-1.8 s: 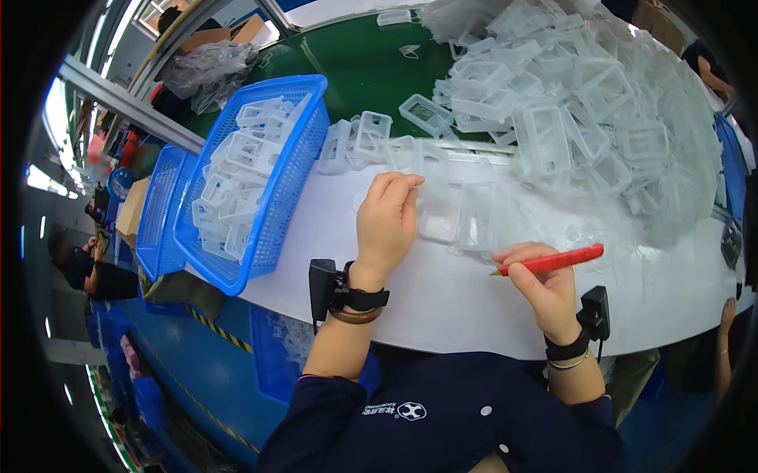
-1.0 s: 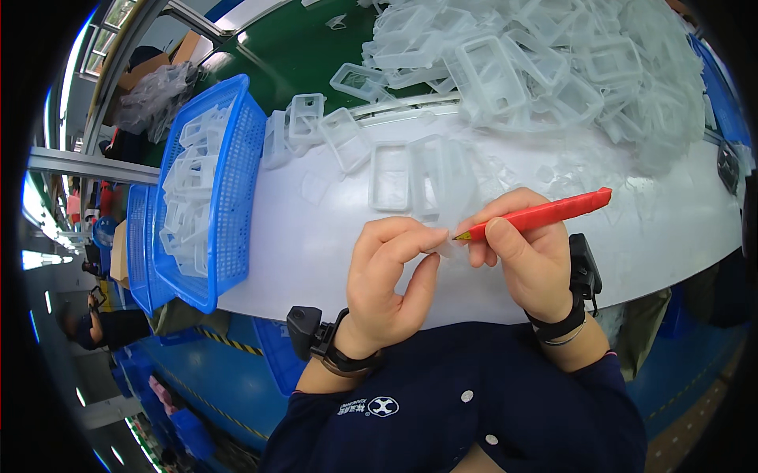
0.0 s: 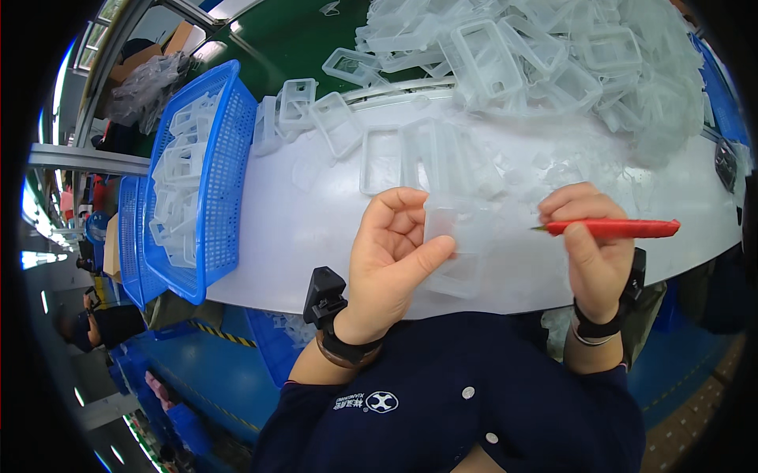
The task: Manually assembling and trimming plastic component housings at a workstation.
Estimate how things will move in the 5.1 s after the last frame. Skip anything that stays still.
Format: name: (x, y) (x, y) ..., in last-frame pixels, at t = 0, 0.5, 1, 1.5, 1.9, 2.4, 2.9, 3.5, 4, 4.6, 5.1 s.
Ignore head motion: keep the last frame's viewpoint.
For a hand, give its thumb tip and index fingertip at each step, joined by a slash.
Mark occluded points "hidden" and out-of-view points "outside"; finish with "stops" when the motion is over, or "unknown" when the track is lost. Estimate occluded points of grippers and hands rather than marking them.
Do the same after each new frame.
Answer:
red craft knife: (610, 228) (557, 240) (531, 300) (591, 233) (550, 250) (533, 296) (596, 221) (556, 233) (578, 213) (566, 199) (538, 206)
translucent plastic housing: (457, 245) (459, 246) (451, 237) (456, 273) (462, 287) (467, 281) (475, 237) (469, 235) (385, 200) (367, 209) (428, 206)
left hand: (445, 244)/(423, 192) (458, 256)/(435, 202) (452, 250)/(438, 205) (460, 256)/(462, 224) (460, 254)/(470, 228) (462, 245)/(473, 223) (450, 234)/(442, 191) (460, 235)/(441, 193) (393, 234)/(364, 197) (342, 237)/(315, 209) (375, 216)/(356, 182)
right hand: (563, 225)/(559, 213) (489, 245)/(491, 230) (489, 245)/(502, 227) (539, 228)/(541, 217) (489, 251)/(493, 237) (480, 253)/(493, 234) (548, 205)/(547, 194) (509, 241)/(501, 231) (546, 193)/(551, 188) (533, 219)/(524, 221) (525, 214)/(506, 226)

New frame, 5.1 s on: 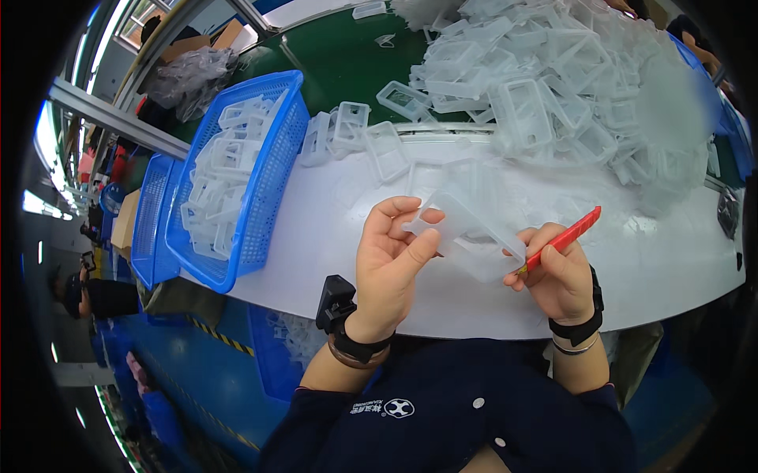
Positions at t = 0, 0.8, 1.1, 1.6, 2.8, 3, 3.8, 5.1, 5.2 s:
red craft knife: (560, 241) (523, 261) (495, 255) (535, 219) (544, 220) (546, 211) (552, 255) stops
translucent plastic housing: (470, 233) (423, 254) (405, 245) (231, 114) hidden hidden hidden hidden hidden
translucent plastic housing: (386, 151) (386, 151) (386, 151) (386, 151) (500, 263) (498, 264) (469, 230) (461, 267) (462, 268)
left hand: (428, 234)/(414, 203) (382, 257)/(370, 224) (363, 245)/(357, 216) (320, 160)/(321, 144) (465, 253)/(471, 217) (470, 270)/(483, 249) (471, 254)/(478, 232) (462, 262)/(468, 240) (462, 260)/(470, 241)
right hand: (549, 247)/(533, 255) (476, 289)/(476, 277) (480, 272)/(470, 275) (510, 227)/(501, 227) (545, 221)/(526, 233) (547, 210)/(530, 224) (515, 254)/(510, 245) (504, 264)/(504, 251) (506, 261)/(504, 249)

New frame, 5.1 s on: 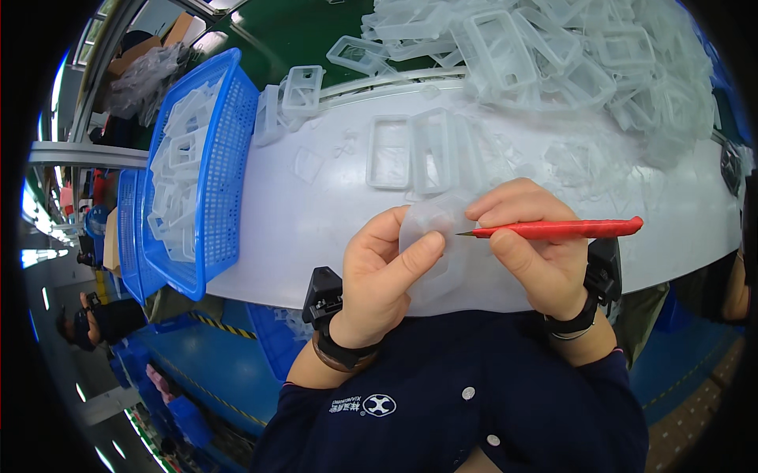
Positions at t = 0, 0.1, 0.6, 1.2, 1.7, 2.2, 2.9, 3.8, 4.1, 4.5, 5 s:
red craft knife: (554, 229) (553, 225) (539, 283) (585, 240) (554, 264) (601, 200) (530, 292) (534, 183) (518, 195) (530, 203) (627, 174)
translucent plastic housing: (435, 245) (436, 245) (439, 236) (466, 260) (464, 263) (447, 252) (416, 253) hidden hidden hidden hidden
translucent plastic housing: (390, 151) (390, 151) (390, 151) (390, 151) (390, 151) (390, 151) (390, 151) (389, 160) (422, 201) (440, 190) (294, 199)
left hand: (432, 242)/(439, 212) (432, 240)/(441, 212) (441, 237)/(445, 211) (457, 254)/(460, 230) (461, 254)/(461, 234) (436, 245)/(439, 220) (354, 214)/(357, 196) (364, 132)/(373, 114) (395, 204)/(391, 173) (426, 232)/(420, 199) (243, 204)/(248, 188)
right hand: (486, 241)/(485, 225) (488, 237)/(484, 222) (472, 250)/(482, 228) (527, 241)/(527, 226) (484, 253)/(489, 235) (550, 189)/(556, 181) (477, 340)/(473, 322) (508, 184)/(495, 189) (474, 203)/(458, 200) (470, 213)/(459, 201) (619, 165)/(629, 164)

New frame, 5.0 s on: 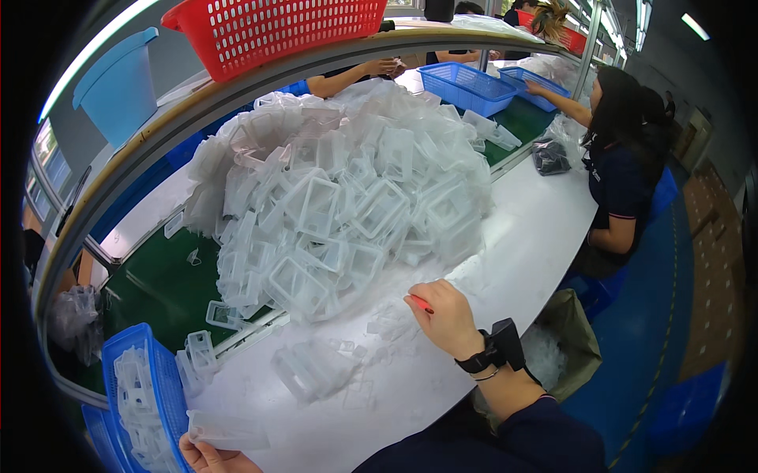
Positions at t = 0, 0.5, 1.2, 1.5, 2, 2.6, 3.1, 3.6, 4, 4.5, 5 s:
red craft knife: (420, 304) (341, 411) (342, 366) (351, 388) (363, 406) (398, 355) (347, 392) (401, 338) (385, 374) (373, 399) (386, 338)
translucent plastic housing: (227, 430) (311, 413) (319, 405) (293, 397) (295, 396) (292, 409) (312, 415) (336, 414) (346, 417) (343, 420) (332, 421)
left hand: (203, 438)/(202, 430) (295, 422)/(288, 409) (303, 417)/(304, 402) (297, 416)/(299, 402) (301, 416)/(302, 402) (290, 420)/(286, 406) (312, 425)/(304, 410) (334, 425)/(322, 402) (337, 420)/(331, 406) (339, 419)/(332, 411) (317, 420)/(309, 406)
right hand: (411, 304)/(417, 298) (325, 438)/(325, 431) (327, 383)/(327, 388) (327, 406)/(320, 402) (326, 401)/(321, 394) (365, 365)/(363, 356) (325, 413)/(318, 405) (356, 325)/(354, 312) (360, 389)/(354, 382) (340, 415)/(335, 406) (358, 350)/(357, 344)

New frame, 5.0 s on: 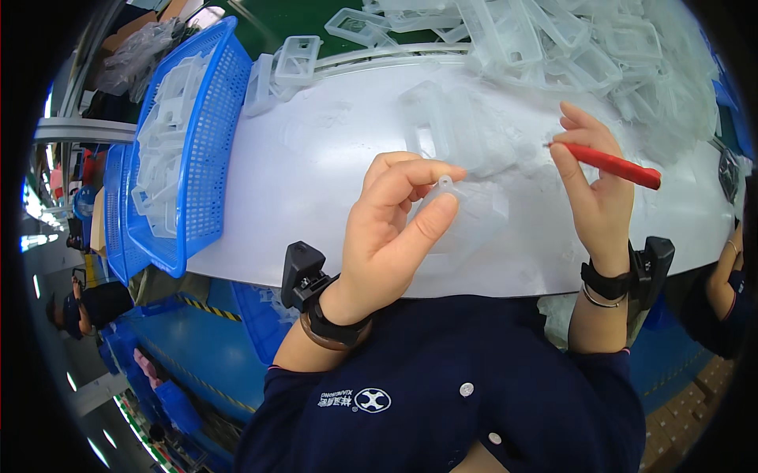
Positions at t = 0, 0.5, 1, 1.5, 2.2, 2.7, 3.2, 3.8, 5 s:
red craft knife: (606, 163) (503, 296) (559, 180) (553, 178) (536, 162) (491, 215) (612, 165) (488, 158) (507, 114)
translucent plastic housing: (459, 219) (411, 188) (150, 87) hidden hidden hidden hidden hidden hidden
translucent plastic housing: (297, 60) (297, 60) (297, 60) (297, 60) (450, 176) (403, 166) (478, 133) (438, 187) (409, 106)
left hand: (449, 205)/(451, 176) (347, 164)/(338, 136) (147, 130)/(147, 123) (289, 83)/(284, 65) (432, 200)/(418, 168) (372, 209)/(369, 206) (430, 150)/(439, 149) (419, 158)/(437, 150) (405, 128)/(416, 110)
right hand: (561, 148)/(562, 139) (446, 274)/(449, 251) (515, 171)/(509, 158) (508, 175)/(502, 166) (490, 171)/(473, 166) (475, 187)/(487, 170) (583, 174)/(564, 179) (469, 204)/(467, 219) (452, 122)/(448, 116)

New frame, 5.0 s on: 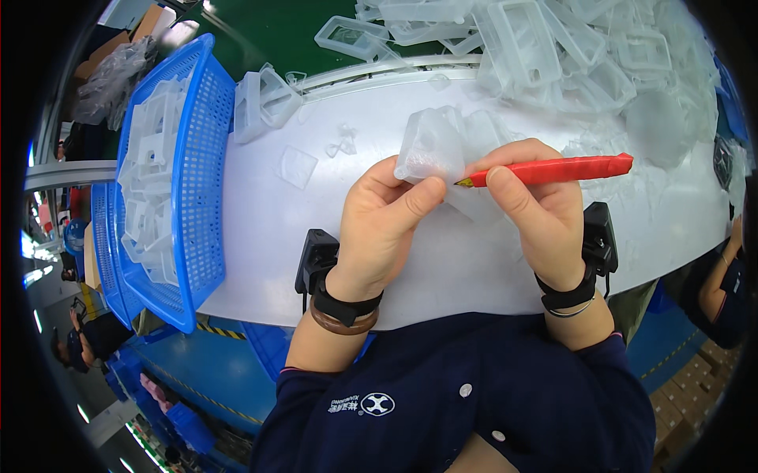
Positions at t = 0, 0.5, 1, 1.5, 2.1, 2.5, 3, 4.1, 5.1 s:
red craft knife: (547, 171) (646, 212) (614, 233) (557, 207) (649, 244) (594, 290) (577, 250) (569, 286) (573, 227)
translucent plastic housing: (434, 151) (423, 182) (424, 172) (442, 196) (487, 232) (496, 230) (499, 239) (498, 241) (481, 228)
left hand: (434, 182)/(442, 156) (365, 229)/(382, 176) (422, 204)/(423, 175) (439, 233)/(443, 188) (468, 258)/(480, 208) (479, 246)/(489, 200) (476, 261)/(484, 213) (480, 254)/(496, 219) (468, 227)/(469, 194)
right hand: (489, 179)/(483, 171) (619, 182)/(616, 176) (550, 222)/(555, 210) (486, 216)/(484, 203) (607, 171)/(626, 155) (519, 259)/(538, 227) (552, 249)/(529, 239) (517, 245)/(520, 234) (519, 225)/(513, 209)

